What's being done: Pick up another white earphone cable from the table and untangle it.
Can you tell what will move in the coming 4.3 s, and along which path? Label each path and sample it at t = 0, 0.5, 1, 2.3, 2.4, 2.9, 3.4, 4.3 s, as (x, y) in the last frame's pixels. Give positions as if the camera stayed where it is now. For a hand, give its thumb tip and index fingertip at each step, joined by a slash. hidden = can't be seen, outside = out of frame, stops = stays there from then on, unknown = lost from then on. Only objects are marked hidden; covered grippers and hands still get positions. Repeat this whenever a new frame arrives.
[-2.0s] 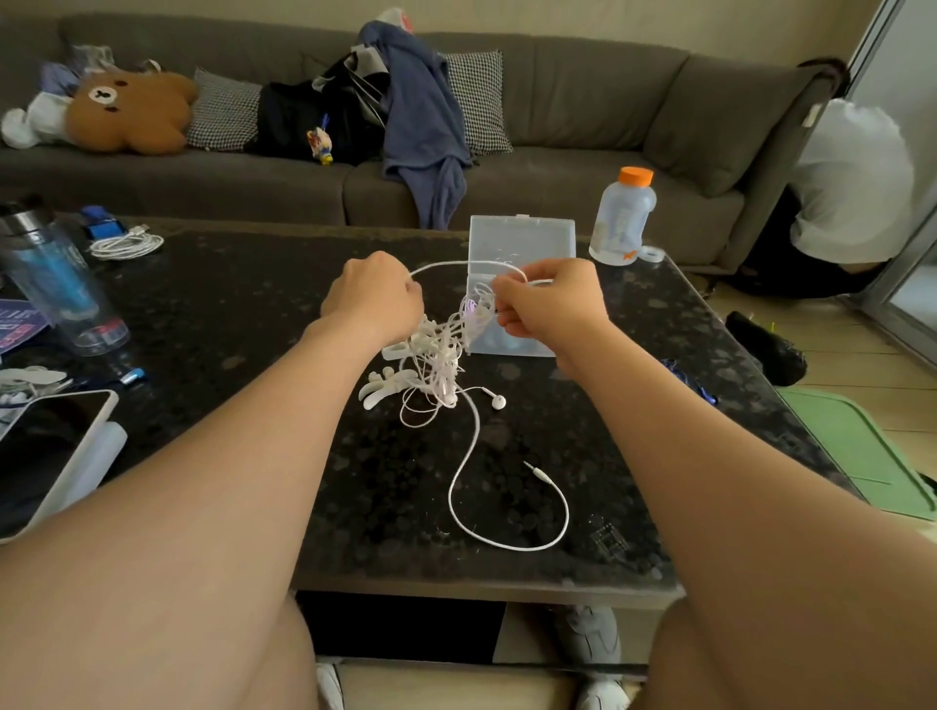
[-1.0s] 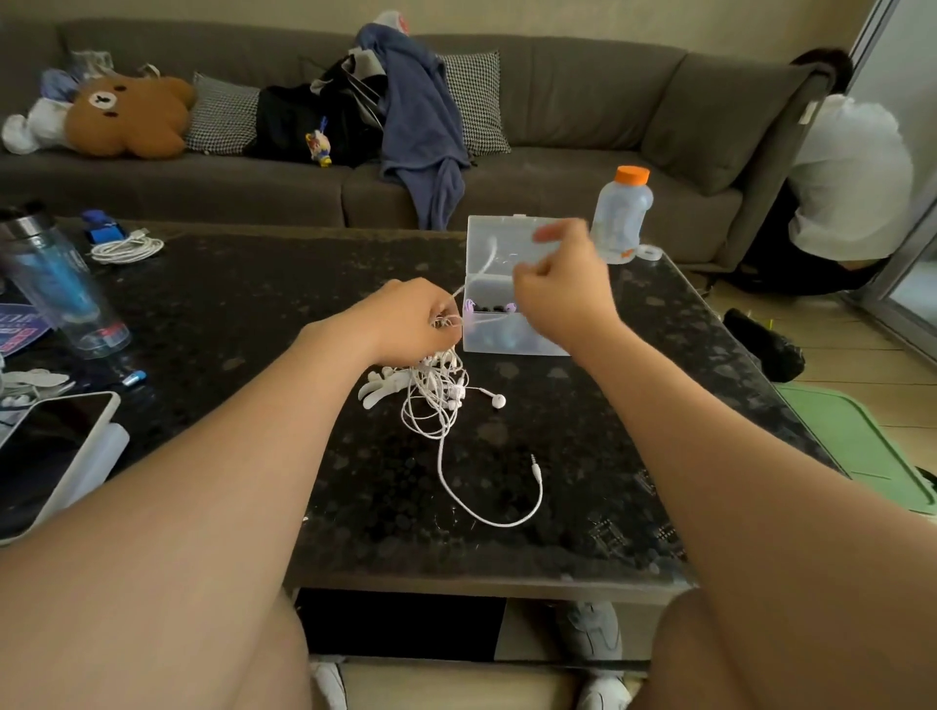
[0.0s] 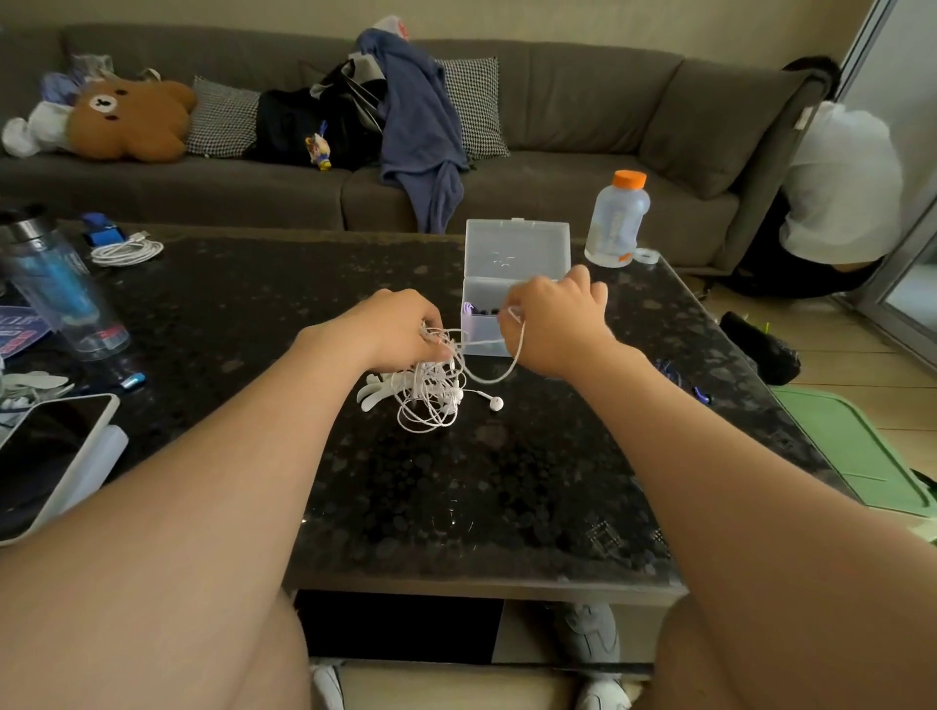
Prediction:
white earphone cable: (505, 366) (528, 284) (529, 271) (500, 423) stops
tangled bundle of white earphones: (432, 384) (432, 383) (431, 372) (443, 376) (442, 378) (426, 370) (437, 377) (455, 372)
left hand: (451, 350)/(446, 341) (458, 365)/(429, 341) (414, 326)/(406, 334) (467, 345)/(475, 324) (474, 350)/(474, 329) (444, 298)/(431, 306) (469, 316)/(456, 343) (467, 325)/(462, 337)
right hand: (504, 313)/(513, 293) (563, 245)/(549, 268) (581, 215)/(582, 240) (457, 306)/(453, 315) (466, 315)/(457, 329) (522, 248)/(502, 214) (477, 321)/(482, 286) (476, 304)/(473, 302)

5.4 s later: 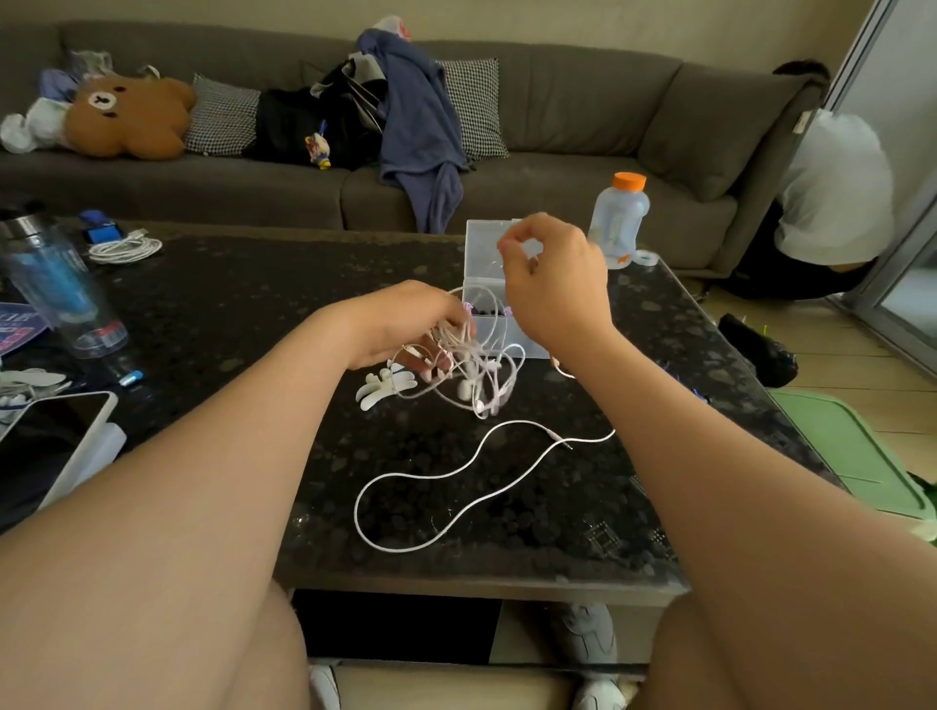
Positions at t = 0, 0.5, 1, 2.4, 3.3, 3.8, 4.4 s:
tangled bundle of white earphones: (471, 356) (470, 363) (465, 360) (434, 346) (430, 342) (428, 365) (423, 364)
left hand: (468, 323)/(475, 340) (454, 358)/(485, 343) (442, 351)/(467, 336) (433, 294)/(436, 315) (459, 307)/(427, 295) (440, 346)/(443, 322) (440, 332)/(446, 314)
right hand: (507, 242)/(499, 245) (512, 249)/(504, 248) (528, 246)/(521, 244) (486, 316)/(505, 330) (492, 342)/(469, 353) (517, 308)/(496, 321) (503, 318)/(483, 321)

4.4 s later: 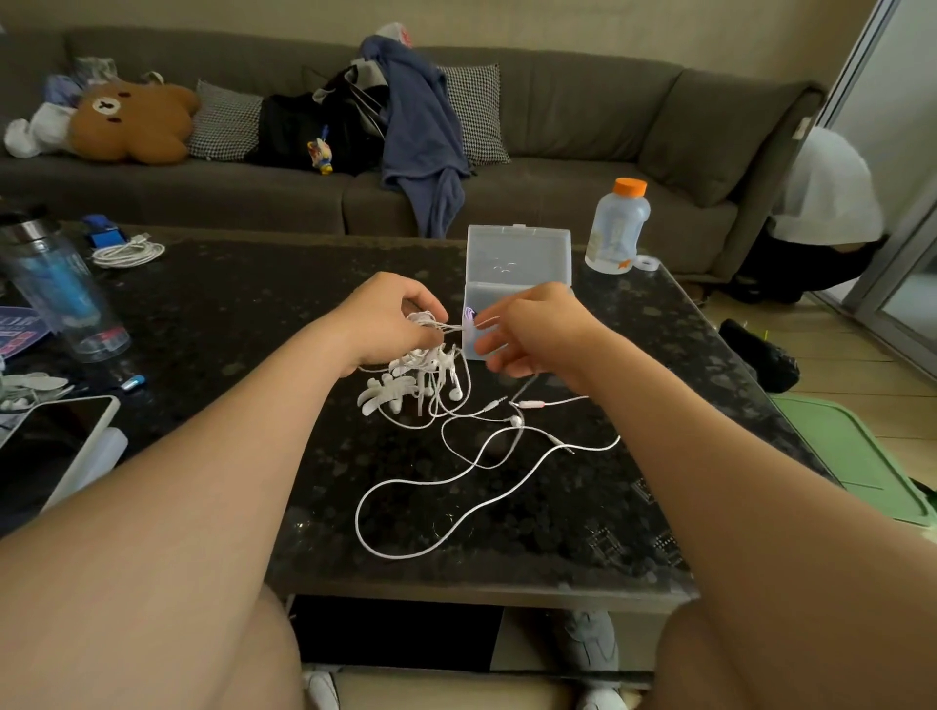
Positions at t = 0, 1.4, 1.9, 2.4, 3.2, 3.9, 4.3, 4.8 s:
tangled bundle of white earphones: (425, 369) (456, 353) (444, 355) (438, 361) (444, 374) (452, 375) (452, 368) (453, 361)
left hand: (441, 338)/(448, 319) (435, 351)/(456, 333) (416, 341)/(430, 320) (415, 338)/(441, 336) (446, 333)/(452, 345) (473, 334)/(460, 348) (445, 320)/(450, 328) (460, 329)/(465, 309)
right hand: (504, 324)/(484, 327) (516, 301)/(494, 317) (499, 311)/(483, 325) (498, 317)/(473, 316) (466, 342)/(462, 340) (465, 339)/(475, 341) (469, 332)/(491, 318) (489, 311)/(499, 305)

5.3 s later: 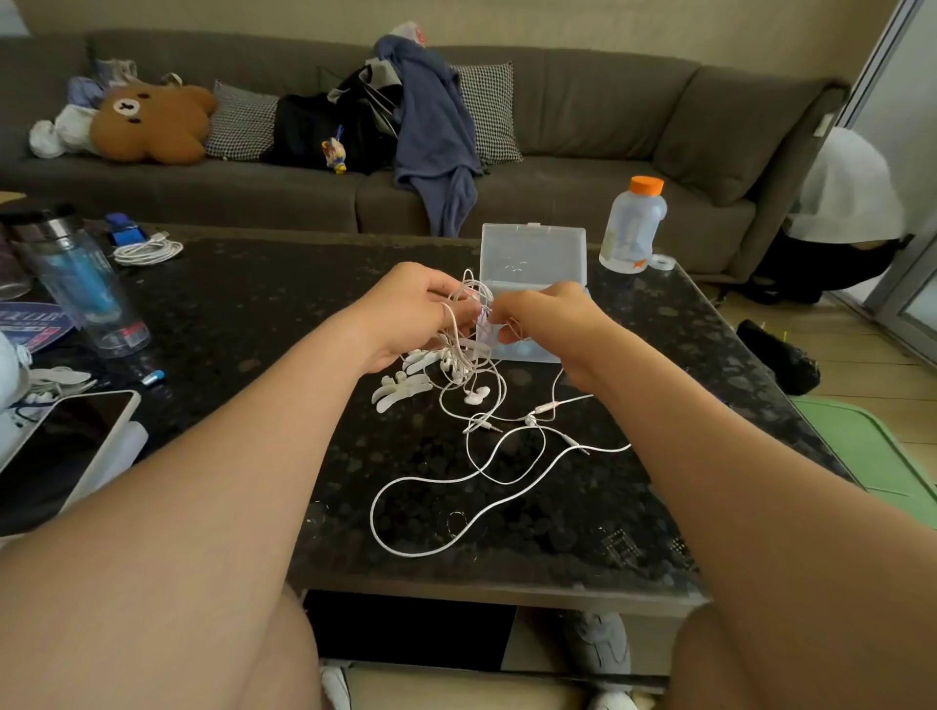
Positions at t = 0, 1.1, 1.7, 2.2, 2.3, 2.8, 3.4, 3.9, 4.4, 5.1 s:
tangled bundle of white earphones: (461, 350) (471, 358) (466, 347) (453, 344) (453, 344) (463, 369) (471, 370) (467, 359) (467, 357) (467, 370)
left hand: (472, 308)/(481, 308) (478, 318)/(480, 334) (486, 305)/(491, 330) (449, 286)/(455, 291) (454, 287)/(475, 290) (513, 316)/(471, 351) (495, 318)/(489, 315) (471, 293)/(474, 309) (475, 298)/(489, 319) (486, 313)/(480, 307)
right hand: (497, 311)/(505, 311) (488, 308)/(490, 327) (482, 332)/(503, 337) (485, 308)/(485, 317) (493, 298)/(487, 308) (503, 294)/(490, 316) (488, 285)/(487, 305) (505, 283)/(505, 286) (515, 278)/(504, 283) (510, 277)/(509, 283)

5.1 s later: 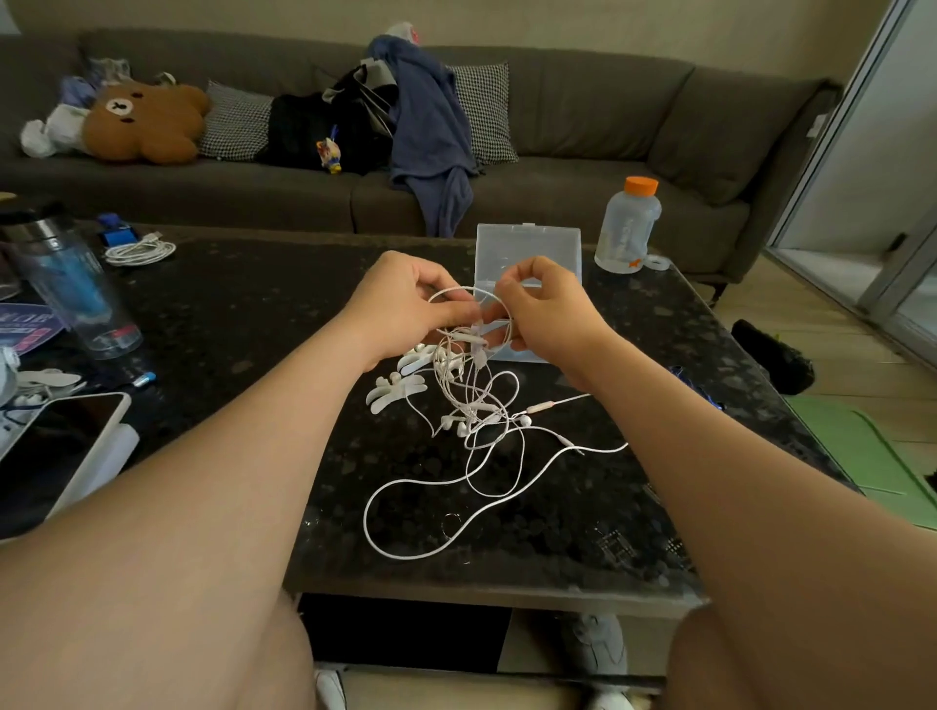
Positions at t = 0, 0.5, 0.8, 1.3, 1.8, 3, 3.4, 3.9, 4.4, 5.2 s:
white earphone cable: (517, 427) (518, 428) (520, 427) (519, 427) (526, 421) (528, 412) (530, 412) (529, 411) (536, 414) (525, 427)
tangled bundle of white earphones: (461, 370) (462, 370) (447, 360) (434, 356) (421, 357) (416, 382) (420, 386) stops
left hand: (480, 313)/(474, 307) (449, 317)/(483, 324) (414, 295)/(457, 308) (400, 289)/(436, 295) (393, 287)/(427, 282) (437, 337)/(461, 336) (489, 353)/(481, 344) (451, 312)/(474, 315) (541, 293)/(537, 299) (489, 217)/(508, 240)
right hand: (504, 277)/(503, 284) (544, 262)/(542, 265) (545, 252)/(532, 273) (521, 404)/(512, 401) (496, 323)/(514, 350) (593, 154)/(573, 180) (598, 156)/(581, 182) (584, 167)/(573, 192) (535, 190)/(537, 206) (550, 294)/(574, 311)

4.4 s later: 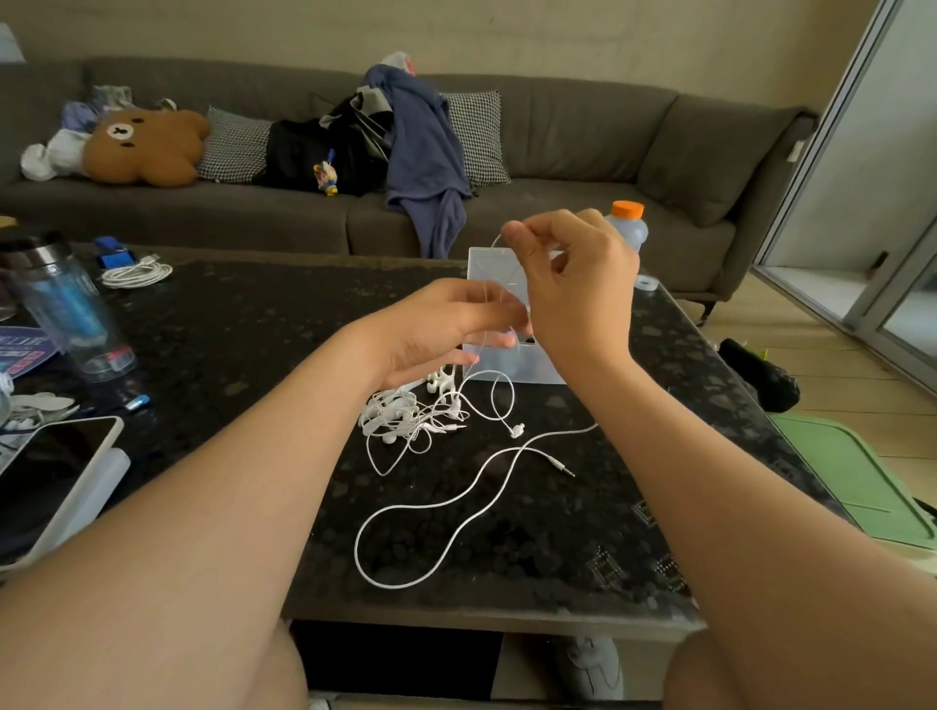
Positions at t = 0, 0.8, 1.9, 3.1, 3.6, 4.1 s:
white earphone cable: (524, 436) (515, 448) (553, 426) (564, 425) (528, 368) (508, 318)
left hand: (527, 318)/(525, 324) (478, 245)/(496, 267) (526, 299)/(546, 319) (501, 278)/(524, 287) (504, 322)/(520, 340) (499, 277)/(523, 283)
right hand: (520, 220)/(522, 235) (538, 317)/(562, 333) (574, 288)/(564, 293) (533, 327)/(521, 361) (540, 290)/(529, 303) (522, 343)/(508, 364)

